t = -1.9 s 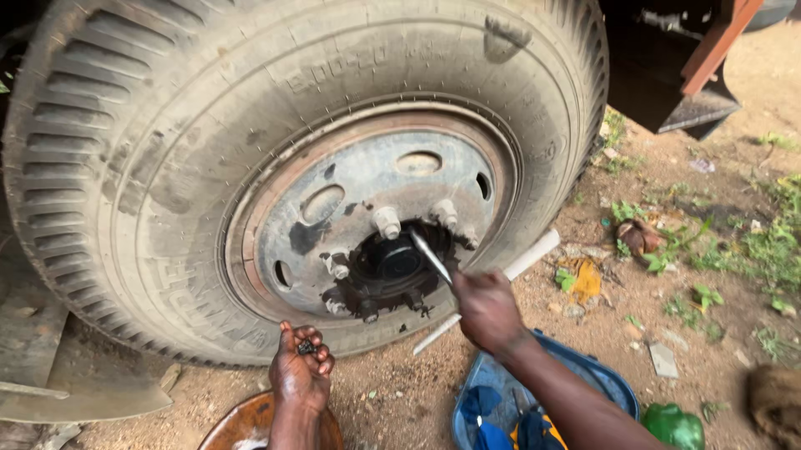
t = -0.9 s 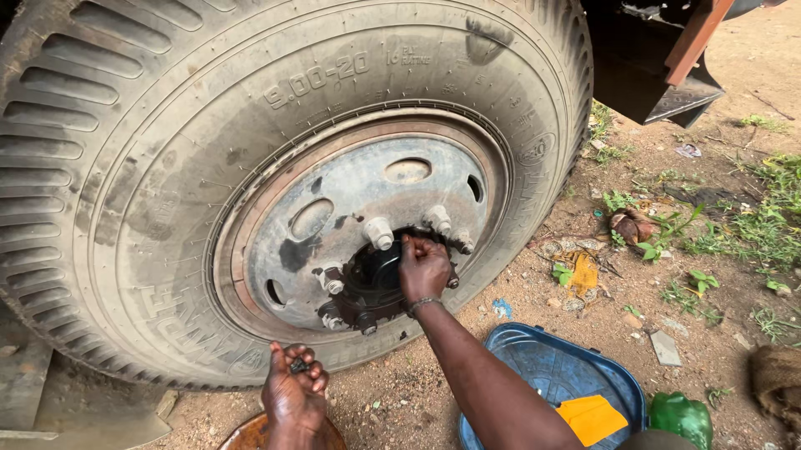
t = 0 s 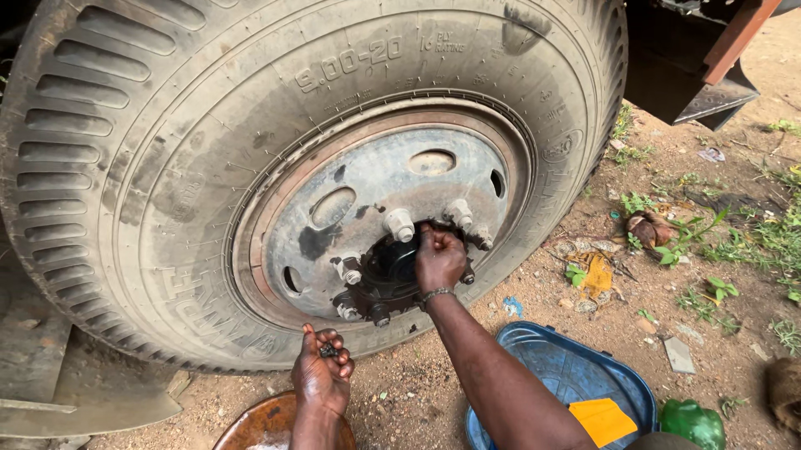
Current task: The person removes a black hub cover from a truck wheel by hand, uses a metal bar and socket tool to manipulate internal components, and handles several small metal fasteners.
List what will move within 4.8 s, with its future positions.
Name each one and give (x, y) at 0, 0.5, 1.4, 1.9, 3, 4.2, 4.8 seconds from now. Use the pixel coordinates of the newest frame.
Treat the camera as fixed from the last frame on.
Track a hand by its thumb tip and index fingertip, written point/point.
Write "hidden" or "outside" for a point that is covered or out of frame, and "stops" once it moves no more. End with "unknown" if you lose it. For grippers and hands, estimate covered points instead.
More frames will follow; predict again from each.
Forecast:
right hand: (425, 233)/(426, 241) (422, 236)/(427, 237) (424, 234)/(427, 239) (425, 232)/(425, 241) (434, 261)/(428, 265) (425, 268)/(422, 271) (421, 270)/(424, 275)

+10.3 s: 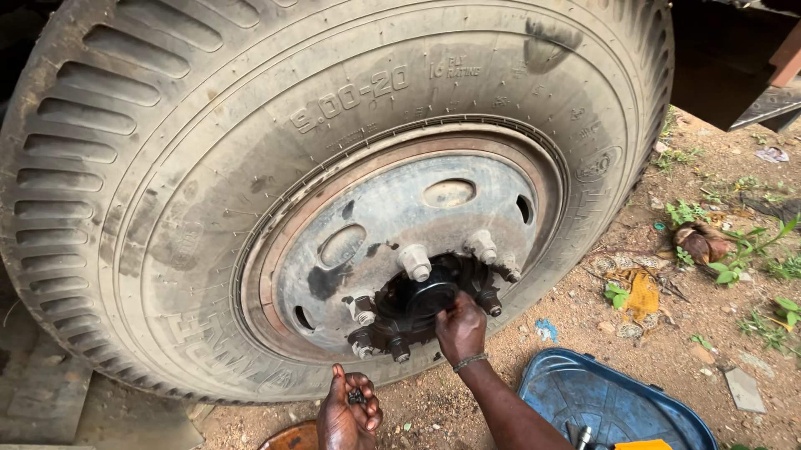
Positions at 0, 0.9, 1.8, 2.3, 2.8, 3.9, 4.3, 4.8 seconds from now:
chrome T-handle socket wrench: (572, 435) (572, 435) (562, 435) (534, 410) (502, 381) (413, 364) (444, 358) (491, 346)
handful of small dark bolts: (355, 396) (377, 378) (404, 386) (400, 374) (408, 345) (422, 383) (414, 371) (403, 363)
left hand: (332, 371)/(361, 384) (354, 350)/(373, 369) (388, 360)/(406, 378) (390, 347)/(409, 364) (391, 315)/(416, 322) (404, 357)/(423, 358) (400, 349)/(418, 346) (394, 337)/(397, 322)
right hand: (447, 303)/(445, 300) (502, 397)/(499, 392) (547, 447)/outside (539, 391)/(526, 412) (500, 391)/(500, 356) (439, 388)/(423, 362) (459, 379)/(456, 350) (479, 366)/(487, 342)

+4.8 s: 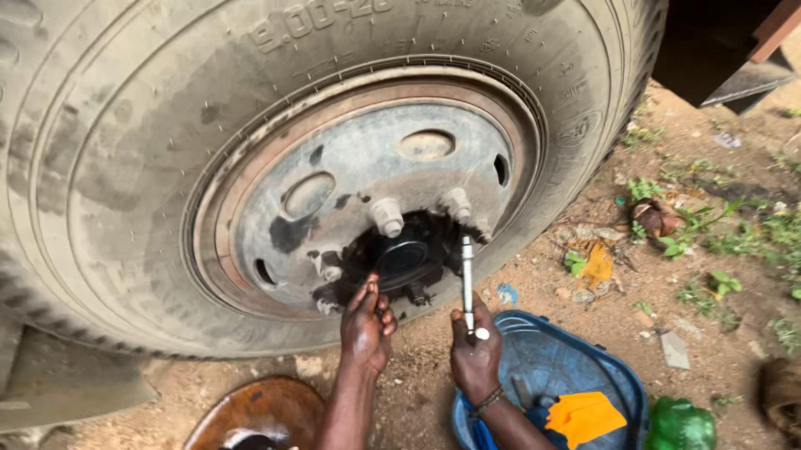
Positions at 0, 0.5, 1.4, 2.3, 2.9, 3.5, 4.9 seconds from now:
chrome T-handle socket wrench: (468, 294) (410, 325) (496, 329) (518, 376) stops
left hand: (372, 289)/(374, 275) (381, 295)/(383, 277) (376, 293)/(382, 279) (365, 287)/(383, 287) (362, 287)/(385, 286) (348, 286)/(385, 284) (355, 286)/(390, 284)
right hand: (452, 316)/(461, 295) (421, 347)/(420, 318) (493, 353)/(494, 332) (424, 225)/(425, 230) (422, 221)/(426, 227) (420, 223)/(424, 225) (429, 232)/(426, 238)

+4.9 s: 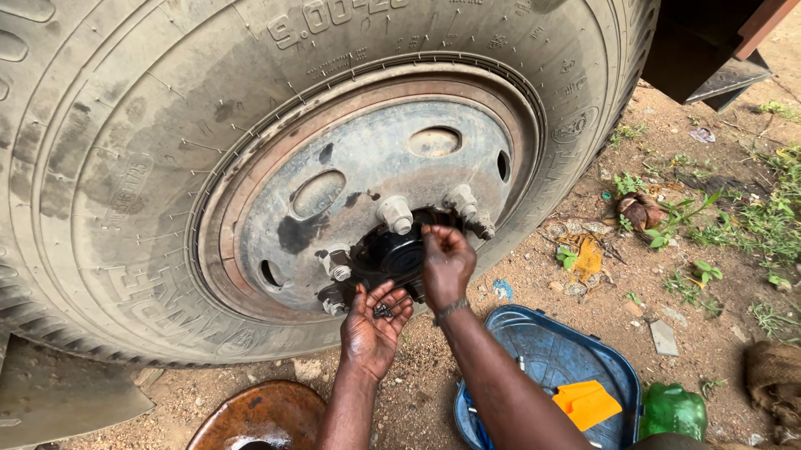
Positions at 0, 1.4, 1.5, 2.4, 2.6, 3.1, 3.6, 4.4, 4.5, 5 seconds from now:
left hand: (356, 289)/(390, 287) (372, 296)/(382, 295) (375, 293)/(391, 292) (370, 294)/(390, 293) stops
right hand: (428, 233)/(426, 239) (418, 267)/(413, 273) (424, 264)/(421, 272) (425, 270)/(416, 271) (426, 272)/(416, 274) (426, 272)/(417, 273) (423, 269)/(416, 270) (422, 271)/(416, 273) (421, 271)/(418, 272) (425, 273)/(425, 268)

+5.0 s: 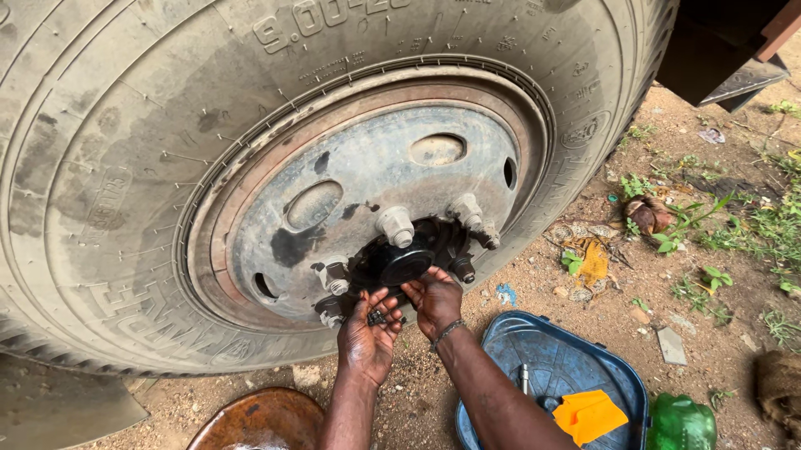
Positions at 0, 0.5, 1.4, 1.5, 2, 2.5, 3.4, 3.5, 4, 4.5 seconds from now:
left hand: (360, 294)/(385, 292) (359, 292)/(385, 291) (358, 292)/(385, 289) (359, 292)/(385, 290) (358, 291)/(385, 288) (359, 289)/(386, 289) (360, 289)/(388, 287) (361, 289)/(387, 287) (366, 287)/(389, 287) (392, 279)/(397, 277)

